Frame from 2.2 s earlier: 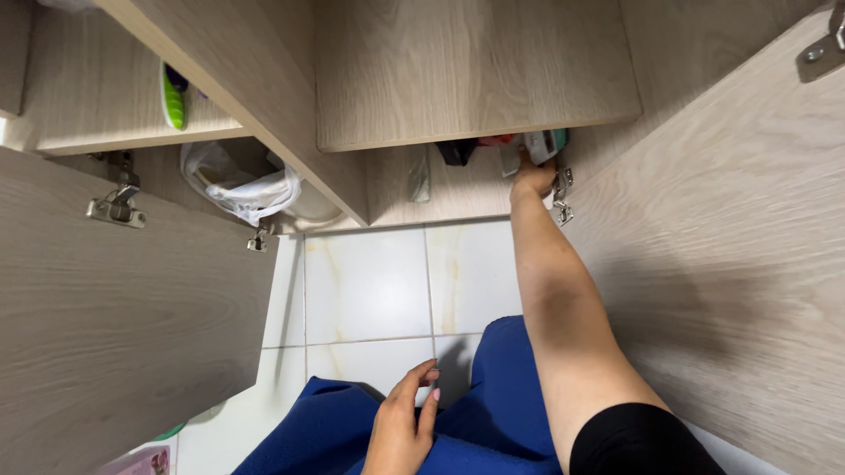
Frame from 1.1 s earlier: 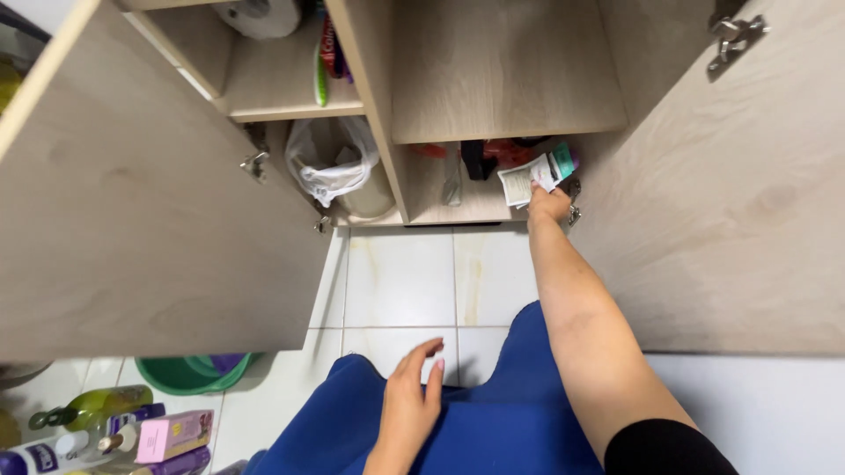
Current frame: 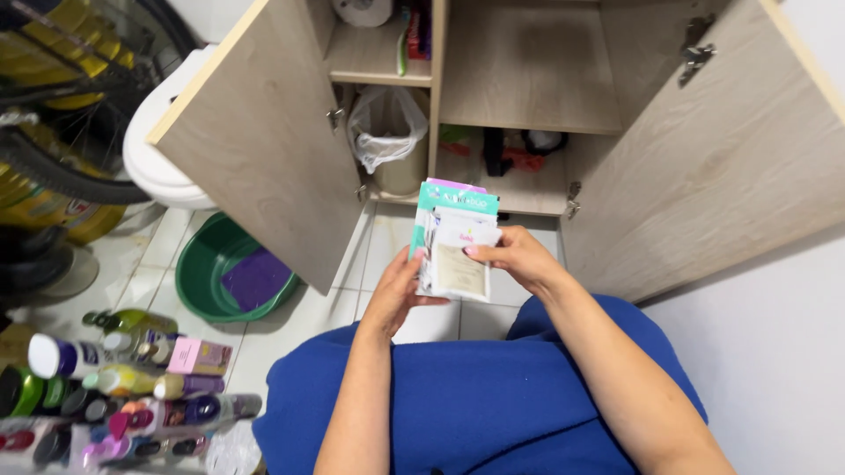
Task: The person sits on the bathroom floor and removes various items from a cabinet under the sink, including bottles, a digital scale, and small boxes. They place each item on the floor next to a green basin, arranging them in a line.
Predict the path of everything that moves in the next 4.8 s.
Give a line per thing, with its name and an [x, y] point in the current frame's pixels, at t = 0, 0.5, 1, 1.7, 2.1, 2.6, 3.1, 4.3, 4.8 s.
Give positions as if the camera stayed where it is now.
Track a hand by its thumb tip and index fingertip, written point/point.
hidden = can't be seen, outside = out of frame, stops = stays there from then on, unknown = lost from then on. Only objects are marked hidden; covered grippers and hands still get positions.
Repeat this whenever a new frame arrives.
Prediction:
stack of sachet packets: [456, 239] [413, 255] [390, 252] [395, 249] [404, 247] [392, 267] [394, 266] [377, 265] [376, 258]
left hand: [419, 251]/[430, 241] [400, 273]/[415, 261] [389, 265]/[389, 255] [378, 263]/[390, 255] [383, 263]/[389, 262] [391, 268]/[381, 263] [394, 265]/[368, 269] [363, 264]/[342, 267] [364, 260]/[349, 265]
right hand: [470, 251]/[464, 242] [436, 255]/[423, 251] [407, 265]/[408, 236] [423, 247]/[420, 237] [435, 239]/[429, 232] [410, 263]/[408, 253] [400, 266]/[413, 245] [395, 280]/[407, 265] [399, 285]/[399, 263]

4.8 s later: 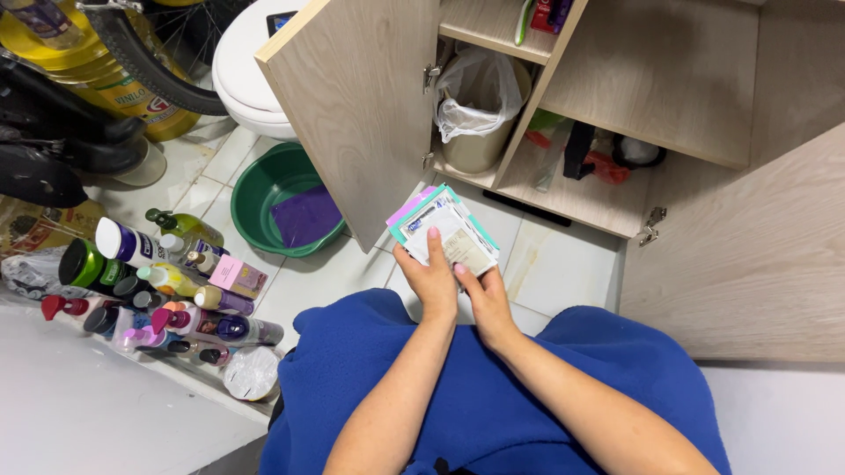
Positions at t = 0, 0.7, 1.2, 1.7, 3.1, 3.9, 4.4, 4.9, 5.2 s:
stack of sachet packets: [444, 232] [454, 231] [474, 221] [466, 227] [456, 189] hidden hidden hidden hidden
left hand: [432, 231]/[413, 230] [449, 233]/[424, 226] [453, 243]/[422, 222] [487, 272]/[466, 242] [460, 281]/[454, 263] [463, 290]/[457, 272] [456, 265]/[451, 251] [468, 255]/[462, 244] [484, 257]/[476, 247]
right hand: [462, 266]/[465, 243] [471, 253]/[468, 244] [484, 236]/[482, 228] [471, 236]/[471, 241] [459, 188]/[458, 192] [463, 183]/[464, 179] [444, 217]/[442, 216] [453, 223]/[453, 220] [461, 242]/[455, 235]

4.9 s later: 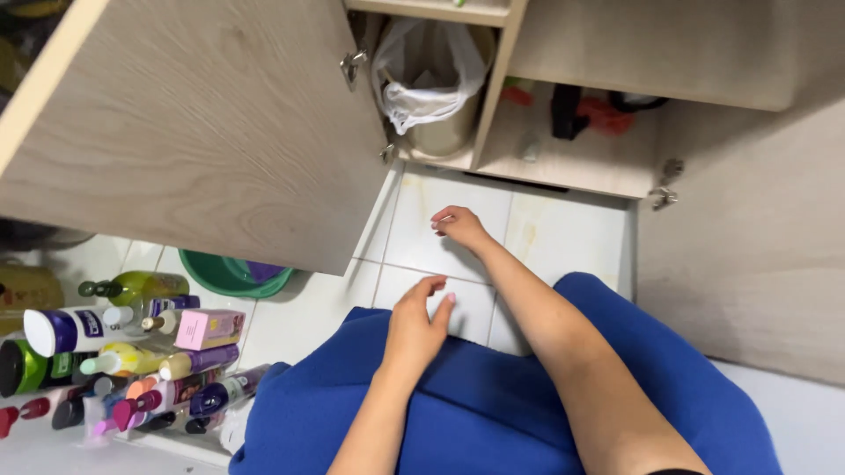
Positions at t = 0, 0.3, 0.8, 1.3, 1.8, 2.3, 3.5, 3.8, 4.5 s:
black bowl of pink beads: [636, 102] [636, 102] [636, 102] [636, 102] [636, 102] [636, 102] hidden hidden [615, 137]
small knotted white bag: [638, 98] [638, 98] [638, 98] [638, 98] [638, 98] hidden hidden hidden [614, 132]
small white cotton swab: [441, 224] [440, 254] [526, 298] [556, 298] [556, 290] [542, 282] hidden hidden hidden
left hand: [449, 294]/[441, 279] [471, 291]/[459, 278] [521, 296]/[516, 287] [564, 301]/[562, 293] [566, 291]/[566, 275] [551, 284]/[549, 269] [521, 273]/[516, 260] [519, 277]/[512, 262] [507, 292]/[502, 274]
right hand: [436, 226]/[435, 222] [446, 258]/[437, 250] [534, 309]/[526, 291] [572, 292]/[566, 271] [595, 230]/[595, 211] [604, 196]/[613, 168] [611, 130]/[603, 123] [615, 152]/[619, 126] [623, 145]/[647, 146]

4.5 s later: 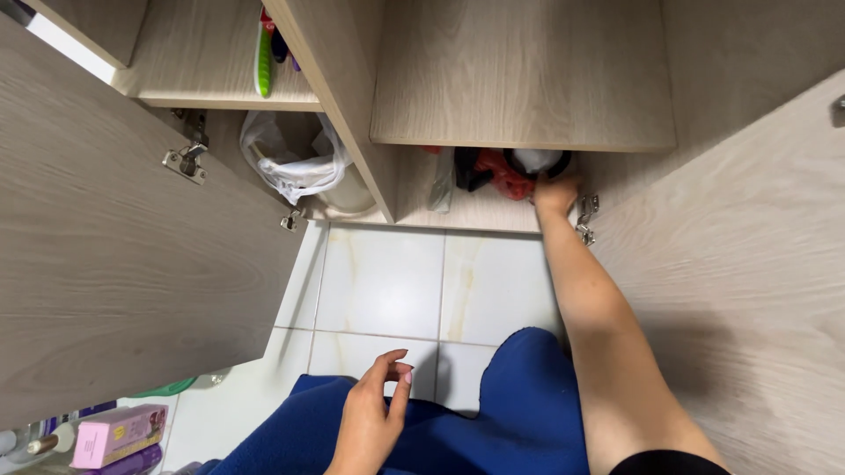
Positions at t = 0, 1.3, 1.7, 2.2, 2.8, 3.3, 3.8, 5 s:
black bowl of pink beads: [537, 162] [338, 353] outside outside outside outside outside outside
small knotted white bag: [535, 158] [368, 291] [285, 425] [242, 447] [294, 366] outside [208, 456] [245, 379]
left hand: [407, 375]/[403, 353] [340, 401]/[321, 365] [289, 404]/[285, 357] [296, 392]/[279, 354] [254, 409]/[251, 376] [248, 407]/[262, 383] [222, 417]/[234, 390] [302, 430]/[288, 413]
right hand: [545, 171]/[569, 169] [430, 285]/[418, 270] [370, 367]/[362, 343] [307, 416]/[305, 351] [347, 332]/[333, 300] [277, 446]/[261, 381] [235, 461]/[214, 413] [321, 356]/[315, 334]

